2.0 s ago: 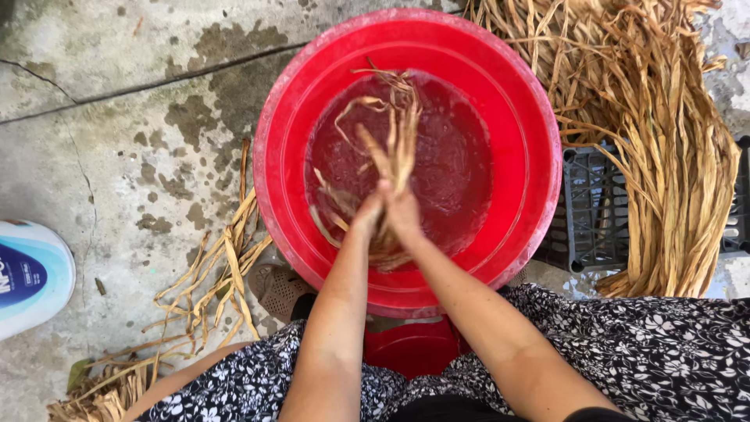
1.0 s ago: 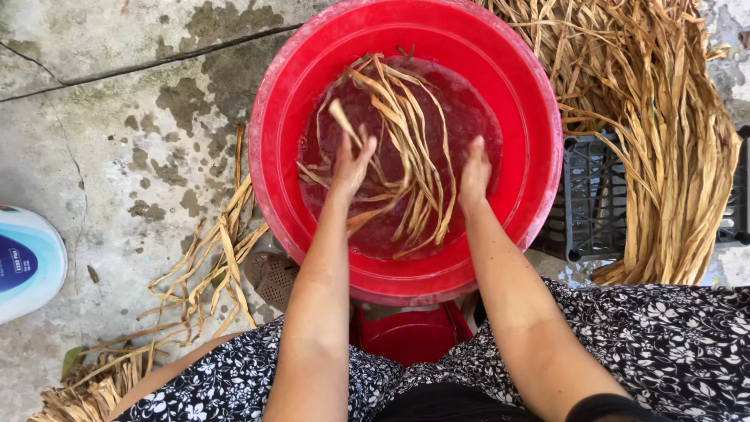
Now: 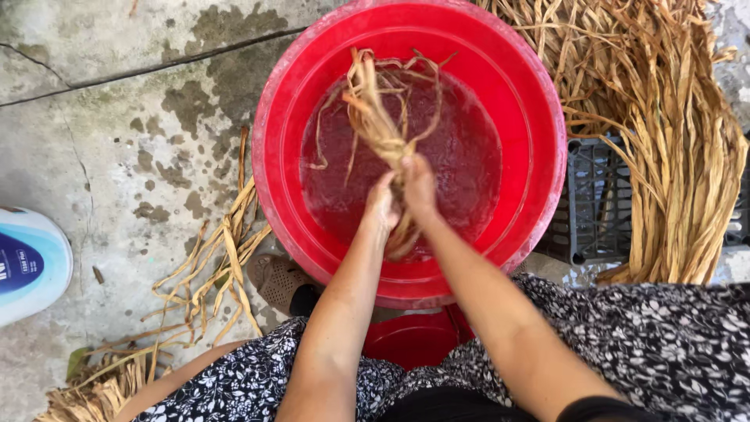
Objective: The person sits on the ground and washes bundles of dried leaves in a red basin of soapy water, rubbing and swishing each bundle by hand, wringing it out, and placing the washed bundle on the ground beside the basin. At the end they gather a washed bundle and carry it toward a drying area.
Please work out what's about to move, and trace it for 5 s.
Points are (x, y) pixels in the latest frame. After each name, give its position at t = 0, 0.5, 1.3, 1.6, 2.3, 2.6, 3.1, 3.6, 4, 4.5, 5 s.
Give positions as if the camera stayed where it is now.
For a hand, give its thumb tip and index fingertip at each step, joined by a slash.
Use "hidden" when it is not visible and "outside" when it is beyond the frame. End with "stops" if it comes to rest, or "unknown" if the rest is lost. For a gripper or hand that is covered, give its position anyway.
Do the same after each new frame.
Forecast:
bundle of long dried leaves: (384, 141) (402, 146) (406, 136) (353, 137) (398, 148) (395, 150) (393, 162) (392, 155) (396, 157) (387, 154) (390, 154)
left hand: (388, 164)/(403, 162) (387, 193)/(384, 188) (414, 170)/(432, 173) (367, 173)/(382, 162) (385, 200)/(383, 201) (377, 205)/(377, 205) (408, 212)/(407, 206) (382, 202)/(380, 193) (398, 200)/(396, 198) (378, 197)/(376, 199) (392, 198)/(393, 193)
right hand: (403, 148)/(400, 152) (413, 164)/(400, 191) (431, 155)/(430, 154) (366, 177)/(372, 154) (439, 167)/(436, 172) (419, 185)/(421, 190) (404, 182)/(402, 183) (419, 186)/(422, 190) (413, 190)/(413, 194) (415, 200)/(419, 201) (428, 157)/(423, 157)

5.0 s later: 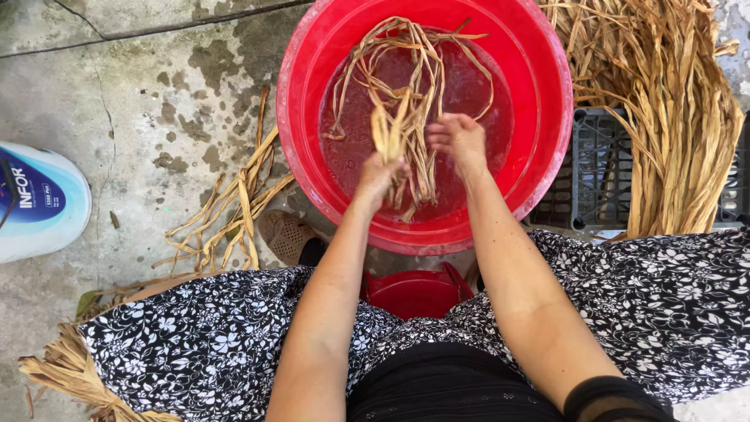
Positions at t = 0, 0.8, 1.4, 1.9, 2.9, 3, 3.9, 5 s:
bundle of long dried leaves: (404, 115) (411, 119) (413, 119) (412, 116) (412, 114) (410, 114) (431, 96) outside
left hand: (403, 158)/(404, 154) (398, 166)/(396, 173) (410, 168)/(408, 172) (408, 183)/(410, 185) (415, 176)/(414, 173) (407, 180)/(409, 176) (436, 188)/(428, 172) (320, 46)/(318, 39)
right hand: (441, 118)/(436, 118) (433, 166)/(437, 170) (420, 187)/(419, 181) (418, 171)/(418, 172) (407, 189)/(405, 189) (426, 173)/(422, 173) (433, 143)/(428, 149) outside

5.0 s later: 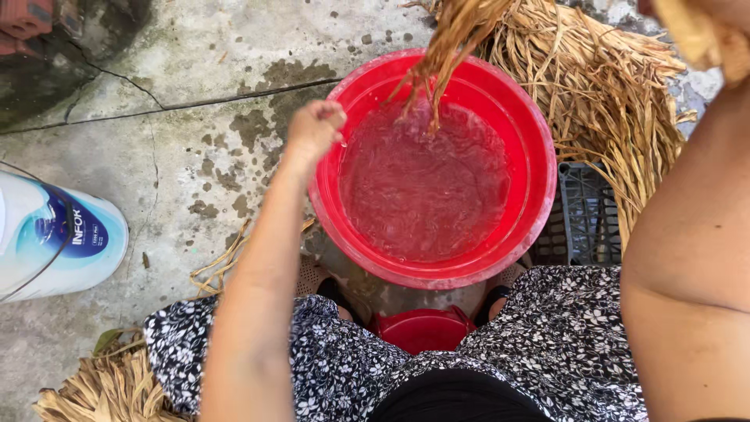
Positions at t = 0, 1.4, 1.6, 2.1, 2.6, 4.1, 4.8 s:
bundle of long dried leaves: (459, 35) (432, 185) (452, 96) (436, 87) (428, 163) hidden (670, 245)
left hand: (345, 113)/(343, 107) (338, 160)/(337, 139) (342, 155)/(341, 133) (332, 154)/(330, 129) (328, 158)/(327, 134) (349, 150)/(350, 122) (340, 158)/(343, 130)
right hand: (589, 24)/(577, 9) (476, 180)/(454, 186) (519, 99)/(499, 79) (464, 138)/(469, 102) (418, 241)/(406, 224) unknown

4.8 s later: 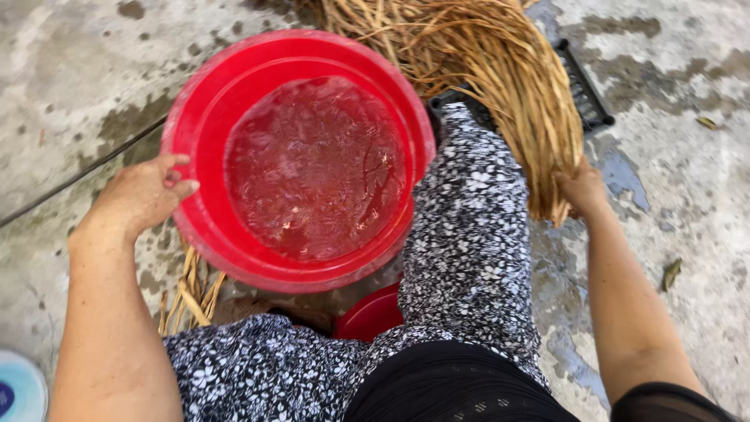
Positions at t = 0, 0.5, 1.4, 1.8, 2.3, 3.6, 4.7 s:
small bunch of dried leaf strips: (191, 293) (191, 293) (191, 293) (199, 313) (78, 306) (266, 186) (247, 196)
left hand: (192, 191)/(182, 160) (35, 258)/(16, 239) (216, 306)/(152, 310) (223, 314)/(200, 311) (111, 292)/(104, 288) (302, 218)/(294, 220) (268, 204)/(296, 197)

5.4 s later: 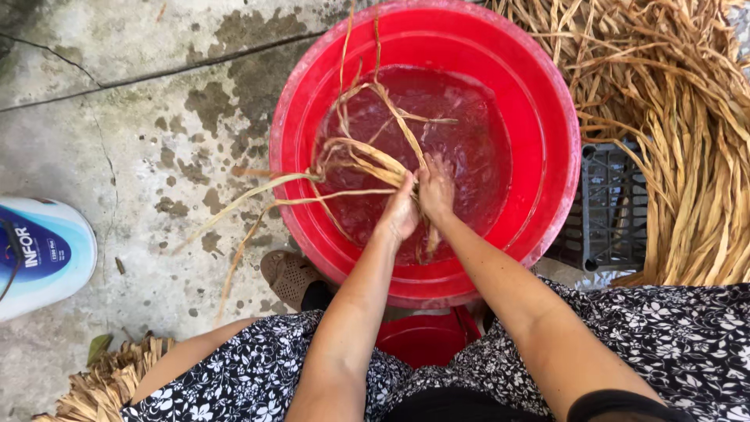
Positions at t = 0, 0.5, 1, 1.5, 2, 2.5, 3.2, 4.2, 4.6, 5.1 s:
small bunch of dried leaf strips: (375, 164) (375, 158) (366, 154) (372, 149) (366, 143) (369, 159) (381, 169) (374, 159) (397, 153) (414, 182)
left hand: (400, 165)/(423, 169) (407, 171)/(408, 175) (402, 192)/(402, 197) (391, 172)/(402, 177) (363, 162)/(387, 161) (406, 176)/(406, 186) (382, 160)/(399, 162) (374, 153)/(398, 151) (426, 172)/(419, 166) (405, 166)/(406, 173)
right hand: (419, 163)/(421, 154) (407, 179)/(416, 174) (399, 165)/(410, 164) (389, 181)/(386, 180) (379, 180)/(380, 167) (410, 153)/(412, 153) (380, 177)/(381, 169) (385, 169)/(389, 146) (426, 142)/(418, 154) (417, 172)/(417, 175)

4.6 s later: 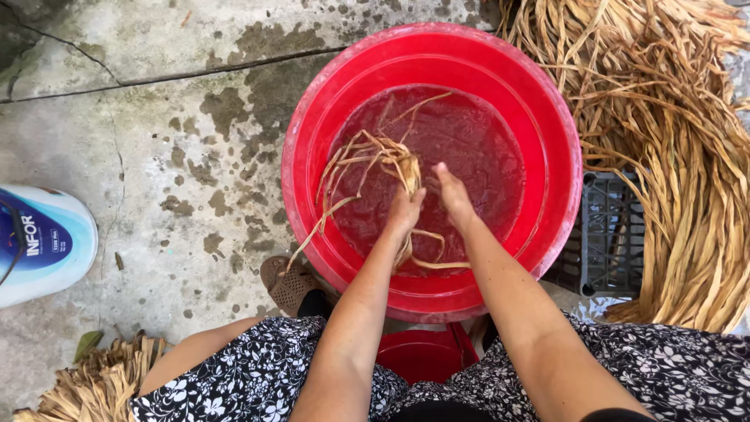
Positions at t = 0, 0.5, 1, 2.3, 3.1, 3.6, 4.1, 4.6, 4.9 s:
small bunch of dried leaf strips: (401, 170) (415, 199) (408, 210) (409, 250) (397, 237) (411, 220) (428, 213) (459, 189) (453, 193)
left hand: (428, 190)/(422, 184) (408, 183)/(408, 190) (399, 168)/(421, 176) (430, 231)/(421, 219) (393, 192)/(385, 185) (387, 161)/(392, 167) (455, 212)/(450, 211) (362, 148)/(355, 135) (391, 139)/(384, 128)
right hand: (430, 161)/(421, 172) (420, 189)/(419, 192) (418, 168)/(403, 164) (401, 197)/(400, 191) (388, 184)/(396, 171) (475, 154)/(482, 150) (411, 180)/(411, 172) (468, 154)/(501, 142) (445, 179)/(453, 174)

